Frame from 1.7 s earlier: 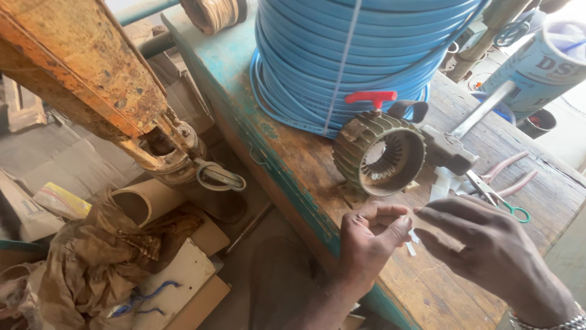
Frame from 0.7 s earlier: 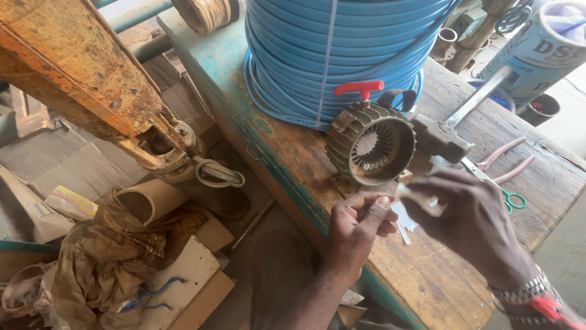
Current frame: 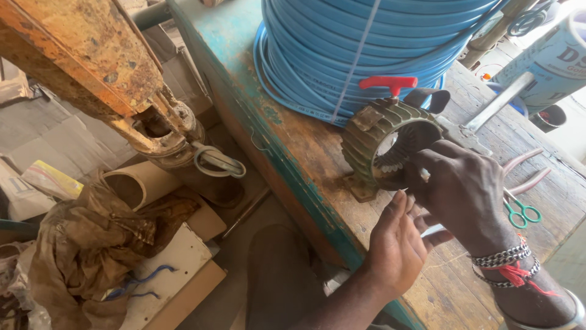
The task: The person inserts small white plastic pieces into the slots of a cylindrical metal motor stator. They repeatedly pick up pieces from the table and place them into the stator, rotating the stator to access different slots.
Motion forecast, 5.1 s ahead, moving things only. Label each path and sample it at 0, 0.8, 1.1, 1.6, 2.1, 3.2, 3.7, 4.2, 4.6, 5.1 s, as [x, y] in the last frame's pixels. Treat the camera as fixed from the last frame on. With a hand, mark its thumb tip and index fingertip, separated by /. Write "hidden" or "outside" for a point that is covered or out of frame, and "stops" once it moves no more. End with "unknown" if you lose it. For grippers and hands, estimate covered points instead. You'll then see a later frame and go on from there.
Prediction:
ribbed metal motor stator with red handle: [389, 144] [389, 144] [389, 144] [389, 144] [389, 144] [393, 144] [391, 143] [392, 147] [404, 170] [415, 174]
left hand: [397, 191]/[427, 191] [372, 187]/[421, 180] [366, 184]/[423, 173] [370, 184]/[424, 176] [390, 183]/[333, 140] [388, 184]/[335, 137] [391, 181]/[335, 137] [390, 182]/[337, 136] [383, 204]/[366, 151] [405, 215]/[384, 162]
right hand: [410, 166]/[414, 167] [407, 164]/[416, 166] [410, 170]/[415, 170] [409, 173]/[409, 170] [415, 177]/[417, 172] [424, 197]/[417, 169] [423, 195]/[413, 165] [439, 183]/[447, 158] [501, 141]/[438, 117] [460, 209]/[481, 180]

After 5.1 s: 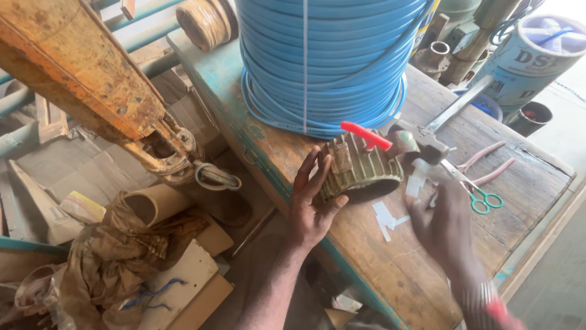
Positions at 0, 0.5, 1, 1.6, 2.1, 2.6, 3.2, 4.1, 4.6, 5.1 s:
ribbed metal motor stator with red handle: [361, 167] [369, 160] [383, 175] [382, 165] [374, 152] [365, 151] [359, 157] [359, 142] [358, 147] [357, 148]
left hand: [347, 199]/[327, 157] [332, 160]/[332, 133] [395, 221]/[339, 165] [373, 184]/[346, 127] [360, 182]/[343, 128] [345, 186]/[328, 128] [339, 193]/[327, 131] [340, 172]/[319, 124] [339, 176]/[326, 126] [348, 178]/[328, 123]
right hand: [408, 196]/[427, 171] [423, 187]/[422, 154] [369, 262]/[379, 213] [409, 194]/[420, 141] [398, 188]/[407, 129] [391, 184]/[401, 139] [384, 184]/[394, 148] [384, 163]/[392, 126] [385, 168]/[393, 134] [384, 168]/[391, 136]

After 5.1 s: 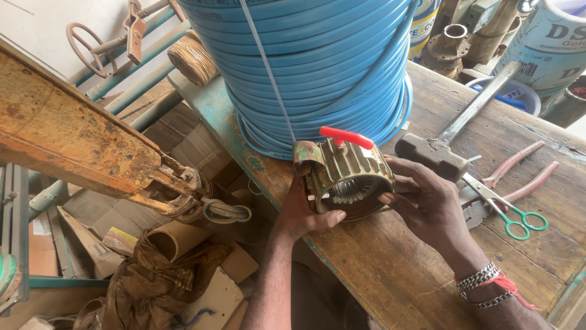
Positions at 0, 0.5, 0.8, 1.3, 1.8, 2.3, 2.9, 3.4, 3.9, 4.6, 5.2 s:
ribbed metal motor stator with red handle: [348, 179] [347, 178] [347, 179] [346, 178] [346, 178] [349, 182] [347, 190] stops
left hand: [341, 216]/[316, 151] [338, 213]/[320, 155] [338, 213]/[319, 155] [334, 210]/[320, 159] [333, 208]/[316, 156] [336, 218]/[317, 160] [350, 223]/[301, 181] [340, 222]/[297, 184] [333, 219]/[295, 183] [343, 213]/[300, 182] [338, 220]/[297, 189]
right hand: [383, 197]/[387, 160] [383, 198]/[386, 161] [383, 198]/[385, 162] [382, 198]/[384, 162] [381, 198]/[384, 161] [385, 204]/[386, 174] [373, 224]/[381, 154] [354, 212]/[377, 160] [372, 226]/[378, 158] [365, 228]/[376, 156] [364, 220]/[382, 148]

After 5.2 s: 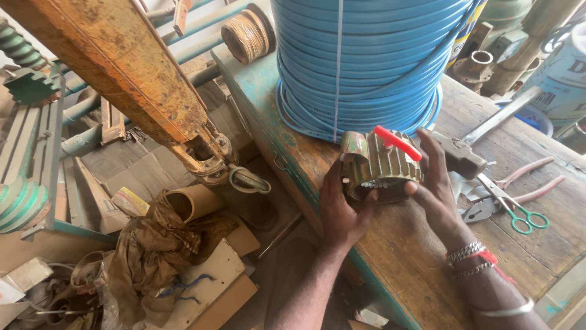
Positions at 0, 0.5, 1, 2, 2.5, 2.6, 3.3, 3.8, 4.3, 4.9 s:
small white plastic piece: hidden hidden hidden hidden hidden hidden [432, 203] [433, 200] [421, 229] [420, 244]
left hand: [372, 190]/[342, 157] [358, 186]/[343, 165] [336, 139]/[336, 136] [365, 182]/[354, 123] [371, 187]/[342, 160] [394, 215]/[379, 189] [402, 221]/[409, 210] [405, 224]/[411, 212] [413, 235]/[418, 224] [415, 242]/[417, 234]
right hand: [403, 188]/[423, 133] [411, 198]/[426, 147] [417, 222]/[422, 184] [498, 203]/[495, 196] [517, 197]/[519, 190] [502, 194]/[502, 186] [434, 211]/[434, 193] [430, 205]/[429, 191] [421, 232]/[417, 216] [423, 232]/[428, 217]

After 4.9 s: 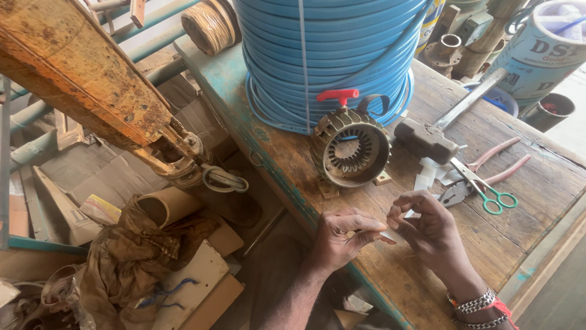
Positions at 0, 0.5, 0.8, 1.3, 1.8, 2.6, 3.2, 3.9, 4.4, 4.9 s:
ribbed metal motor stator with red handle: [351, 148] [351, 148] [351, 148] [351, 148] [351, 148] [357, 171] [345, 153] [350, 151] stops
small white plastic piece: [388, 235] [397, 237] [393, 242] [384, 245] [385, 228] [389, 186] [392, 187] hidden hidden hidden
left hand: [383, 234]/[384, 226] [384, 237]/[386, 228] [385, 240]/[387, 235] [382, 242]/[384, 238] [337, 177]/[291, 135] [356, 206]/[320, 151] [339, 183]/[309, 131] [315, 140]/[321, 125] [316, 141]/[339, 128] [317, 141]/[340, 131]
right hand: [392, 222]/[396, 207] [389, 246]/[387, 225] [388, 250]/[386, 233] [390, 251]/[389, 240] [394, 236]/[389, 226] [394, 194]/[396, 186] [393, 193]/[399, 185] [363, 155]/[363, 151] [362, 157]/[358, 148] [363, 159]/[360, 155]

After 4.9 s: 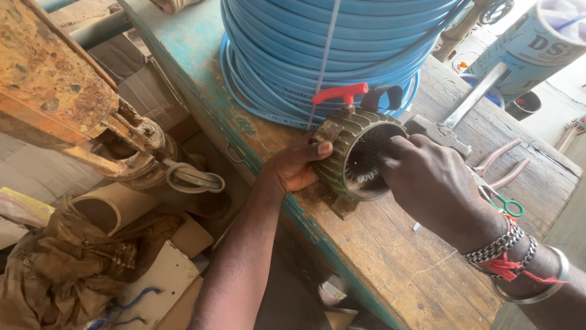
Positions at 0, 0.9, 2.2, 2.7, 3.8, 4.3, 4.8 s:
right hand: [388, 172]/[383, 165] [390, 181]/[382, 170] [402, 206]/[391, 174] [404, 206]/[393, 175] [433, 208]/[438, 183] [431, 207]/[435, 186] [425, 242]/[428, 232]

